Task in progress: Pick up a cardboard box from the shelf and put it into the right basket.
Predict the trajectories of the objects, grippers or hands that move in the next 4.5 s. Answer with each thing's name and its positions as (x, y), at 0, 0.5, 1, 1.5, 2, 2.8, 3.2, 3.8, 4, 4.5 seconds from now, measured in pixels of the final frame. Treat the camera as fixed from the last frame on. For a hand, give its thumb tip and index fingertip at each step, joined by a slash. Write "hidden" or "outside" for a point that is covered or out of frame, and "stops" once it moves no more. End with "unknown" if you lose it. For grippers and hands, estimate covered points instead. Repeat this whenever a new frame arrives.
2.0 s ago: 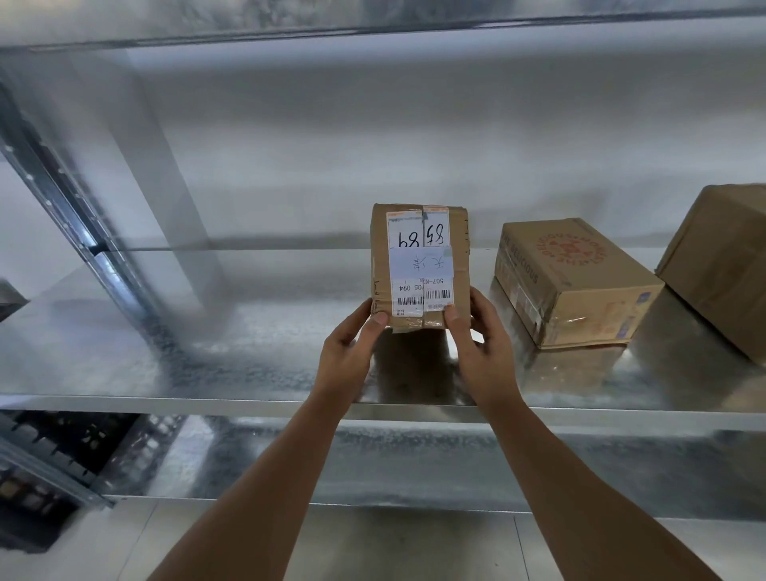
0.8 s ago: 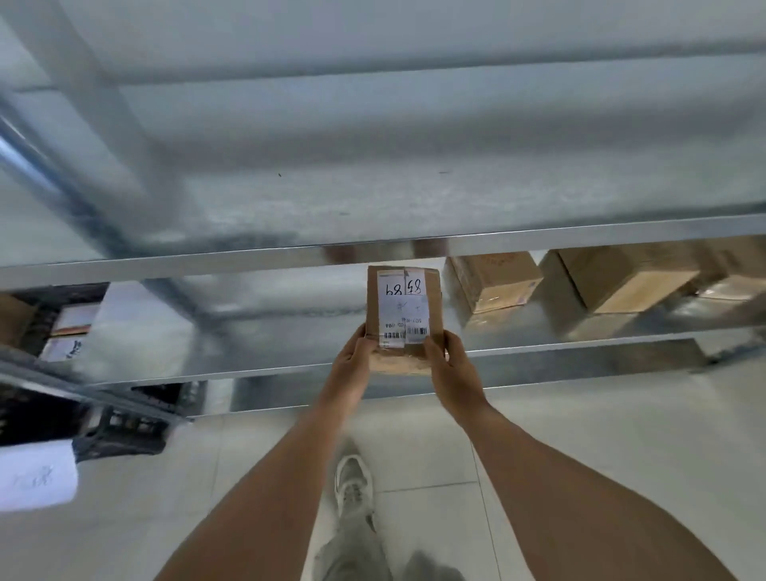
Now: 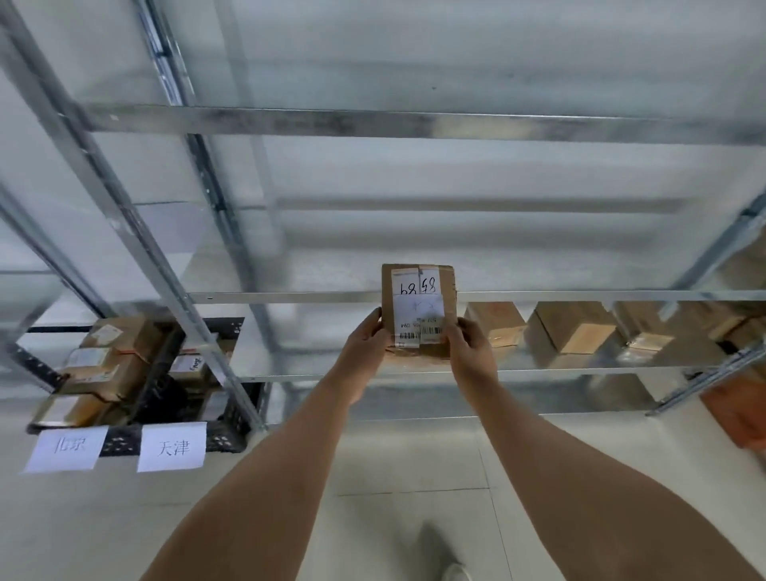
small cardboard box with white label marked 8584: (419, 309) (258, 334) (192, 322) (93, 350) (31, 342) (126, 348) (163, 386) (169, 386) (166, 386) (172, 405)
left hand: (390, 340)/(408, 312) (233, 357)/(253, 339) (167, 338)/(177, 327) (74, 357)/(84, 354) (15, 347)/(25, 346) (119, 348)/(124, 354) (159, 393)/(165, 394) (170, 391)/(177, 391) (161, 388)/(167, 386) (165, 415)/(173, 389)
right hand: (445, 319)/(442, 323) (319, 320)/(317, 336) (249, 316)/(247, 325) (153, 353)/(156, 362) (79, 342)/(89, 346) (148, 336)/(153, 339) (174, 372)/(178, 371) (179, 369)/(183, 370) (176, 370)/(189, 379) (187, 401)/(192, 406)

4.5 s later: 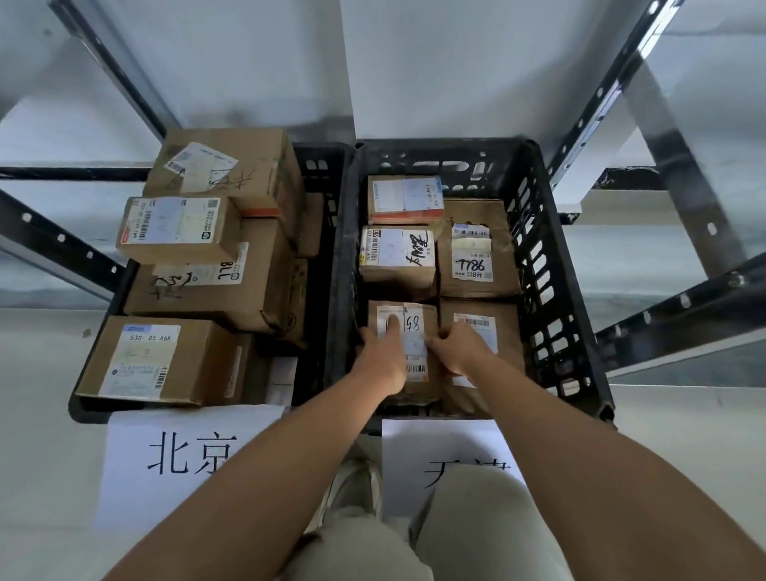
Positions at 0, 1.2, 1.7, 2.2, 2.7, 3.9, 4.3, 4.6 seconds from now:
left hand: (396, 373)/(392, 308) (390, 375)/(398, 325) (478, 190)/(442, 107) unknown
right hand: (425, 336)/(431, 347) (407, 361)/(408, 321) (488, 200)/(512, 143) unknown

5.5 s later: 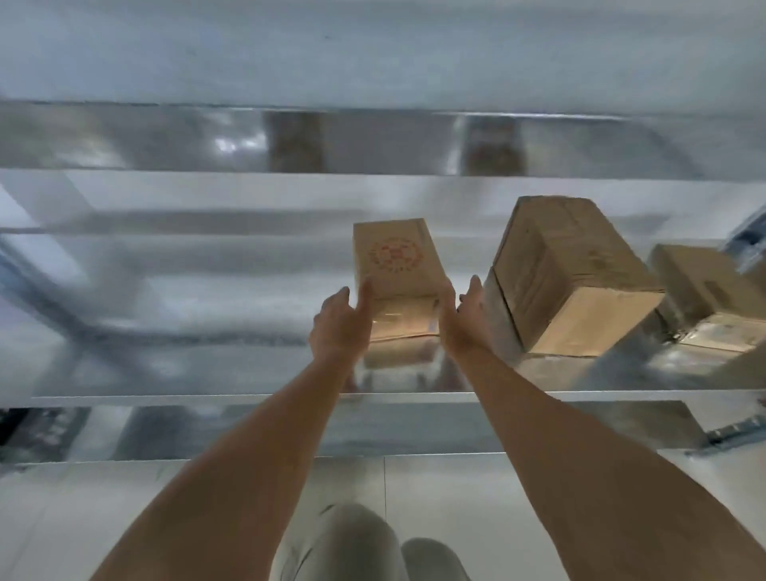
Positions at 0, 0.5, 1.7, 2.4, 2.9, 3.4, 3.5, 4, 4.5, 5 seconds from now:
cardboard box with red round logo and colored tape: (400, 278) (400, 255) (407, 252) (415, 261) (414, 258) (422, 256) (420, 257) (420, 257) (418, 258) (417, 302)
left hand: (372, 274)/(351, 293) (376, 298)/(377, 284) (373, 312)/(359, 303) (410, 329)/(384, 288) (405, 325)/(387, 293) (369, 312)/(360, 291) (366, 312)/(370, 299) (385, 315)/(381, 294) (381, 311)/(379, 294) (366, 334)/(385, 305)
right hand: (444, 277)/(467, 277) (436, 300)/(428, 285) (444, 308)/(445, 293) (432, 313)/(438, 294) (456, 303)/(441, 292) (436, 311)/(455, 293) (436, 312)/(457, 294) (434, 310)/(450, 289) (434, 308)/(447, 285) (443, 333)/(450, 319)

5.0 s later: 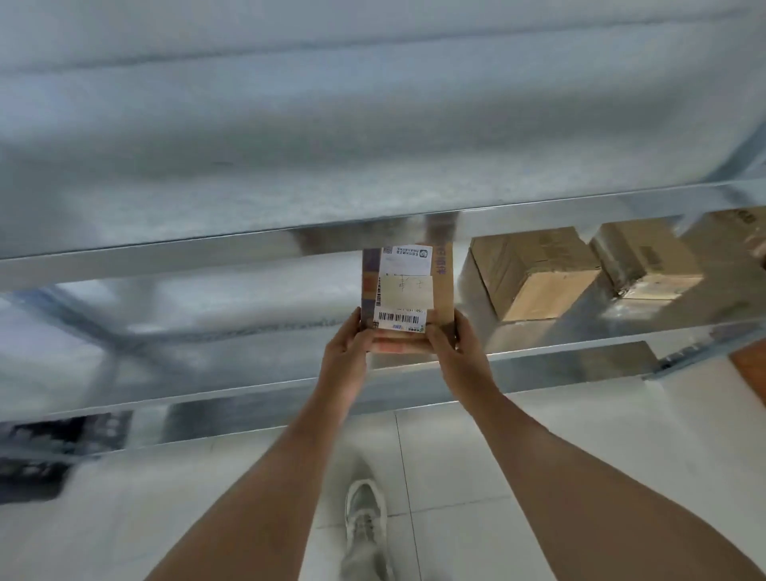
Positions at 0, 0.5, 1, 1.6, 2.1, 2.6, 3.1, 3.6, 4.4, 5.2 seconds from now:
cardboard box with red round logo and colored tape: (408, 296) (382, 415) hidden hidden hidden hidden outside outside outside outside
left hand: (373, 335)/(384, 311) (293, 543)/(326, 482) unknown
right hand: (430, 326)/(435, 313) (441, 521)/(462, 458) unknown

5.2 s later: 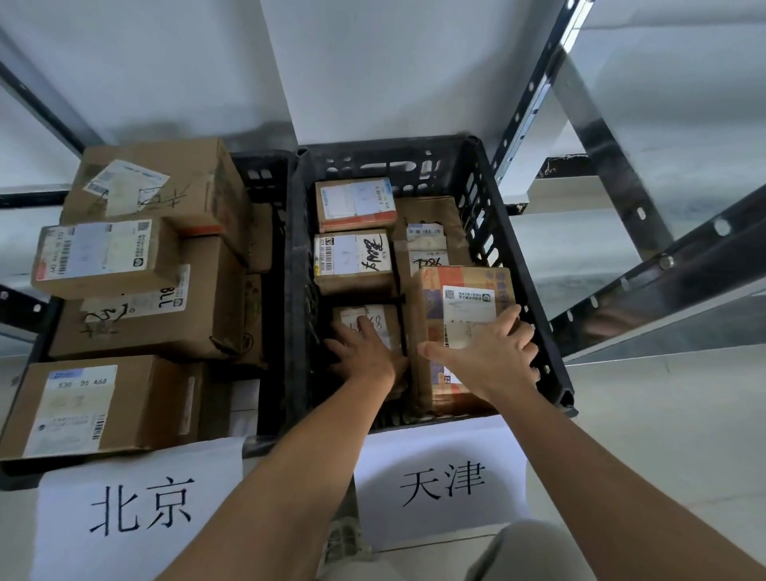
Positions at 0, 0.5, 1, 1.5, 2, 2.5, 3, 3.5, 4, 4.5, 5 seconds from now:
small cardboard box with white label marked 8584: (367, 341) (368, 346) (372, 286) (343, 193) (349, 201) (350, 202) (350, 202) (352, 200) stops
cardboard box with red round logo and colored tape: (462, 338) (490, 322) (517, 310) (433, 336) (363, 343) (359, 344) (358, 352) (360, 358) stops
left hand: (401, 358)/(360, 318) (411, 360)/(359, 319) (426, 271)/(352, 225) (386, 198)/(334, 162) (369, 211)/(332, 176) (367, 209)/(331, 175) (366, 211)/(331, 177) (366, 204)/(332, 172) (367, 209)/(331, 172) (366, 206)/(333, 172) (331, 193)/(316, 171)
right hand: (419, 345)/(520, 302) (446, 319)/(546, 275) (461, 300)/(567, 270) (390, 334)/(485, 299) (321, 349)/(409, 309) (321, 345)/(377, 302) (341, 387)/(363, 323) (364, 393)/(355, 339) (376, 389)/(362, 344) (383, 321)/(388, 313) (387, 212)/(398, 200)

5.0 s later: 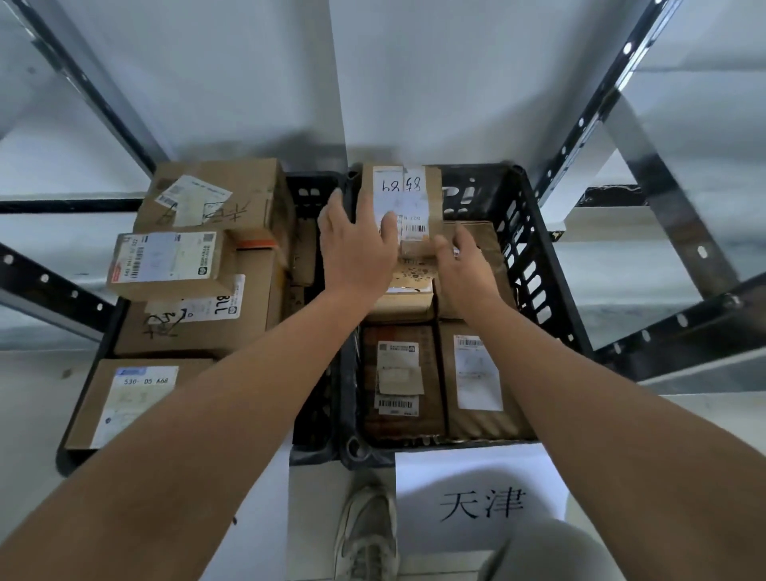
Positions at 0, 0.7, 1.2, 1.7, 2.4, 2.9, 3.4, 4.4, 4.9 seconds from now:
small cardboard box with white label marked 8584: (401, 219) (396, 224) (399, 218) (459, 187) (499, 292) (471, 330) (408, 353) (400, 352) (532, 56)
left hand: (389, 217)/(374, 196) (396, 384)/(393, 356) (396, 255)/(397, 225) (422, 194)/(424, 177) (471, 298)/(480, 299) (438, 296)/(429, 299) (389, 344)/(373, 306) (398, 381)/(389, 318) outside
right hand: (440, 237)/(447, 226) (435, 411)/(414, 376) (458, 246)/(459, 244) (502, 204)/(503, 191) (477, 318)/(547, 286) (470, 372)/(523, 310) (401, 383)/(434, 353) (421, 366)/(420, 326) outside

